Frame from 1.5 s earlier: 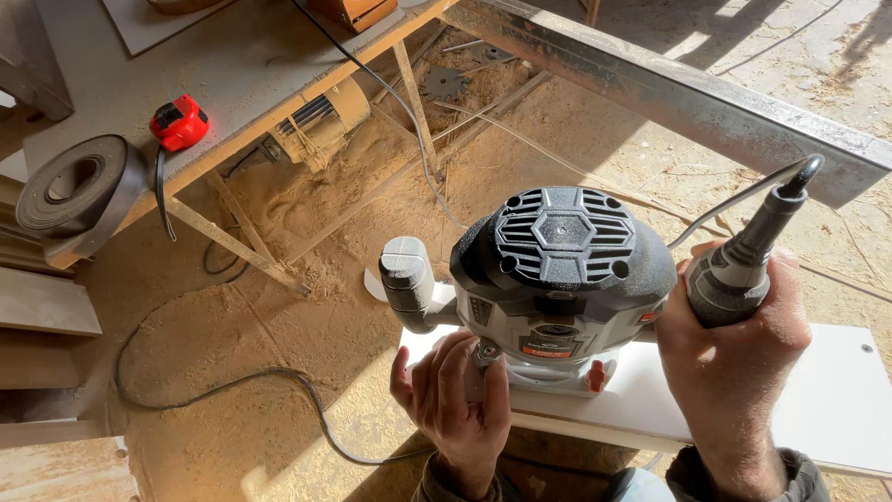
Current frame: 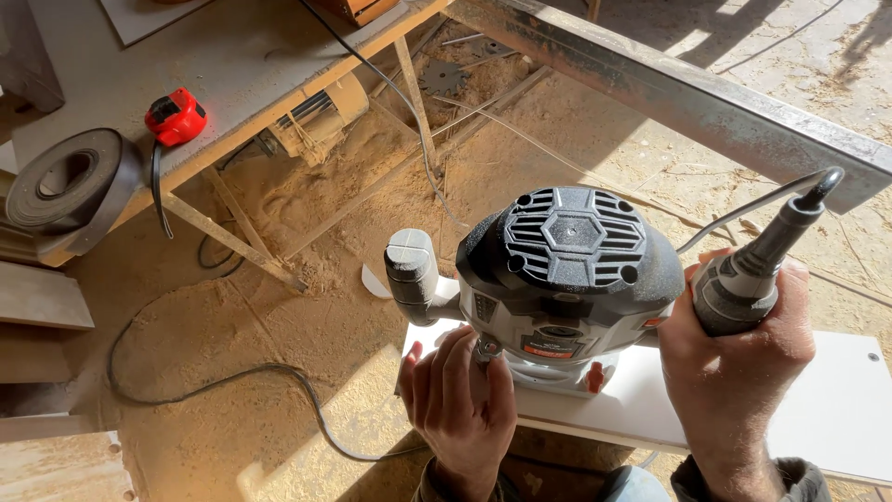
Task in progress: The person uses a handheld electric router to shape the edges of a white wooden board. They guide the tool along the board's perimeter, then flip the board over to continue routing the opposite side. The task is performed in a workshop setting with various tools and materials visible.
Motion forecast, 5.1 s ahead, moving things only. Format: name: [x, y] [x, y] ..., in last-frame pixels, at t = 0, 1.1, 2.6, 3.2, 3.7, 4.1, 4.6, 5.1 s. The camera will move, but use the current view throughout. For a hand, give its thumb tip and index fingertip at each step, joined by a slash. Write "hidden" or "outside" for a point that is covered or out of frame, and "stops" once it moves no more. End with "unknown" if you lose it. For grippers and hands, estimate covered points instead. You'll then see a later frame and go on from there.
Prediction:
gray and black electric router: [564, 290] [569, 282] [562, 287] [557, 282] [542, 293] [548, 291] [564, 285] [577, 273]
left hand: [492, 350]/[473, 333] [498, 351]/[471, 331] [494, 356]/[469, 336] [488, 354]/[463, 328] [471, 357]/[451, 339] [480, 358]/[458, 341] [497, 355]/[474, 333] [513, 347]/[488, 326]
right hand: [692, 288]/[718, 275] [692, 276]/[718, 266] [679, 275]/[714, 269] [682, 276]/[710, 273] [665, 280]/[693, 270] [670, 278]/[701, 273] [693, 275]/[728, 265] [707, 274]/[742, 269]

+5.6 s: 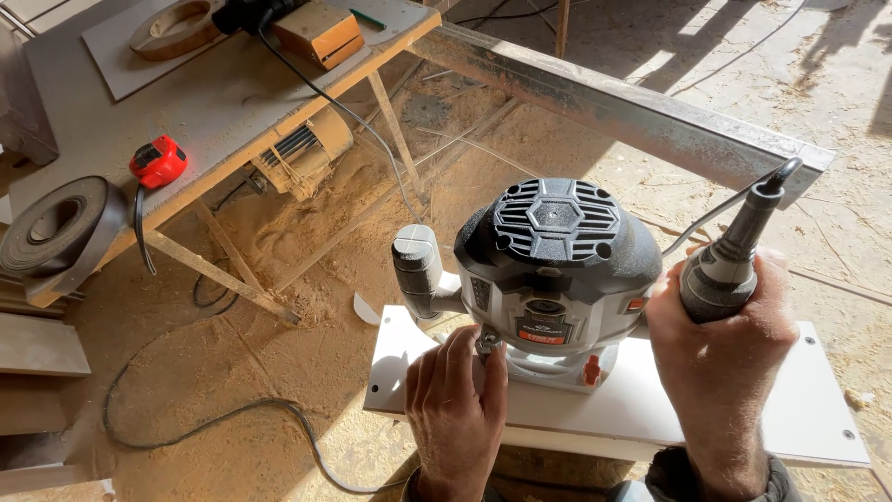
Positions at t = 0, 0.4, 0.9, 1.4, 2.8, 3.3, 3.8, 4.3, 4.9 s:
gray and black electric router: [552, 276] [564, 274] [566, 269] [572, 256] [556, 267] [558, 271] [560, 269] [566, 265] [572, 263]
left hand: [501, 350]/[473, 327] [512, 346]/[485, 324] [516, 337]/[489, 317] [519, 322]/[494, 304] [486, 334]/[484, 340] [496, 337]/[486, 332] [510, 334]/[488, 324] [516, 335]/[496, 316] [515, 336]/[495, 309]
right hand: [668, 275]/[702, 271] [683, 272]/[729, 254] [692, 263]/[740, 268] [694, 269]/[747, 263] [665, 269]/[699, 273] [673, 278]/[717, 267] [676, 276]/[721, 266] [683, 278]/[730, 270] [688, 278]/[741, 271]

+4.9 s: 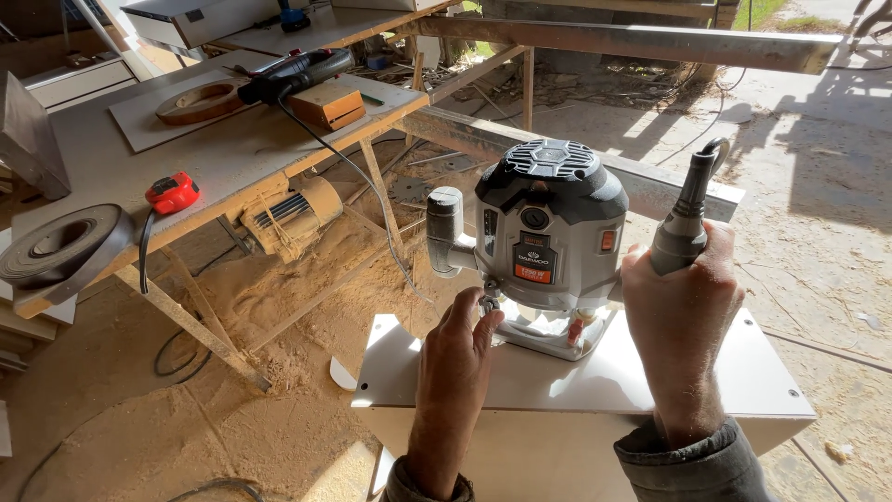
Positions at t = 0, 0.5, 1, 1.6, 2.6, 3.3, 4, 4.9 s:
left hand: [499, 313]/[479, 293] [492, 317]/[475, 304] [484, 325]/[471, 303] [492, 318]/[474, 299] [490, 317]/[475, 293] [482, 330]/[469, 306] [489, 320]/[474, 300] [490, 314]/[477, 289]
right hand: [645, 246]/[685, 230] [635, 242]/[667, 230] [629, 238]/[665, 221] [638, 246]/[672, 229] [642, 246]/[678, 228] [631, 246]/[664, 230] [641, 247]/[675, 232] [649, 248]/[683, 232]

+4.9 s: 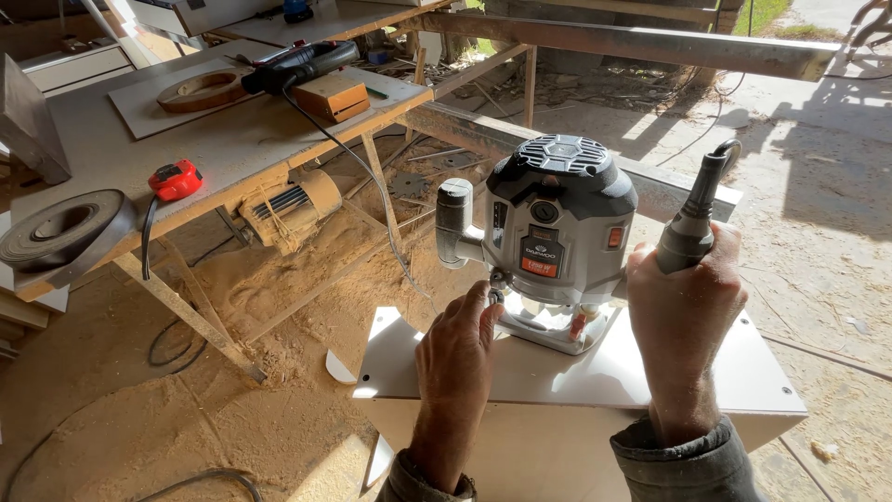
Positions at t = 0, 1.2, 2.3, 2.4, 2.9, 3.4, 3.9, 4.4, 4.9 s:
gray and black electric router: [556, 234] [552, 245] [555, 243] [556, 242] [557, 238] [557, 238] [557, 236] [552, 244] [547, 252]
left hand: [497, 308]/[484, 283] [490, 323]/[477, 300] [496, 316]/[484, 296] [496, 315]/[483, 297] [502, 312]/[486, 294] [504, 309]/[487, 290] [501, 309]/[486, 289] [495, 321]/[481, 302] [486, 327]/[471, 310]
right hand: [656, 246]/[690, 230] [644, 244]/[677, 229] [652, 247]/[687, 230] [652, 248]/[688, 230] [659, 247]/[694, 231] [661, 249]/[696, 230] [658, 248]/[697, 229] [645, 249]/[680, 231] [631, 247]/[660, 240]

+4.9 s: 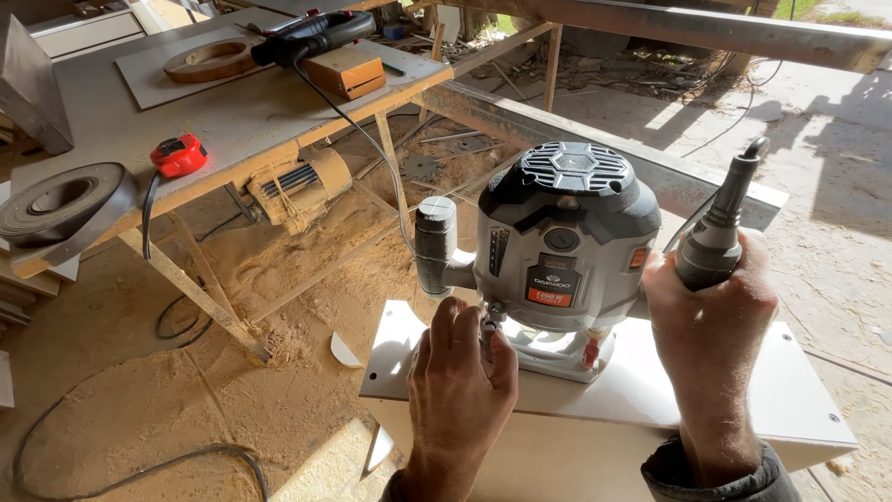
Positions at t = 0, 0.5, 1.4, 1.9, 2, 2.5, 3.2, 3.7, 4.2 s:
gray and black electric router: [563, 257] [546, 260] [558, 258] [560, 255] [561, 254] [564, 251] [571, 247] [576, 243] [579, 242]
left hand: [492, 334]/[477, 315] [477, 343]/[467, 325] [493, 341]/[476, 319] [500, 335]/[482, 317] [500, 334]/[482, 318] [504, 327]/[488, 314] [513, 317]/[498, 308] [516, 316]/[503, 304] [518, 315]/[503, 297]
right hand: [658, 256]/[691, 250] [644, 252]/[668, 243] [655, 257]/[689, 251] [662, 259]/[701, 244] [665, 260]/[703, 242] [675, 262]/[717, 245] [688, 258]/[730, 245] stops

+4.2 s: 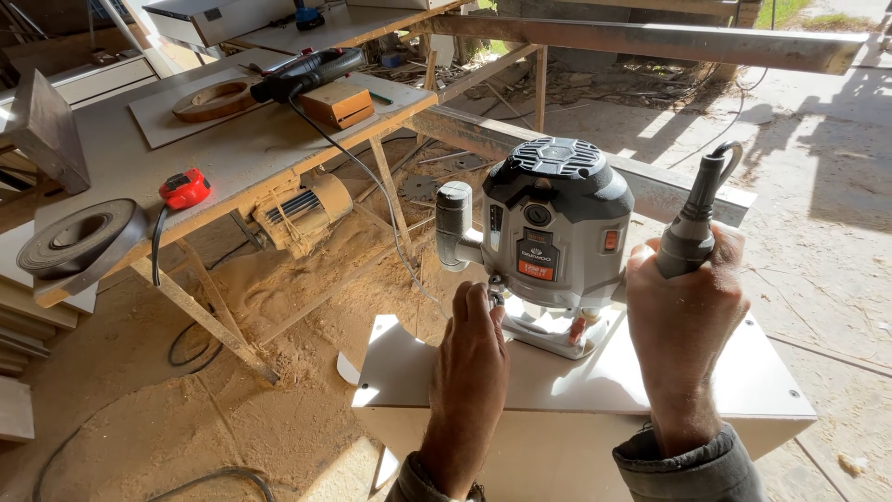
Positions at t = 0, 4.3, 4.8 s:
gray and black electric router: [552, 238] outside outside
white wooden box with curved cutouts: [574, 410] [561, 391] [554, 392]
left hand: [501, 309]/[486, 293] [273, 398]/[260, 460] [326, 422]/[306, 488]
right hand: [654, 249]/[688, 230] outside outside

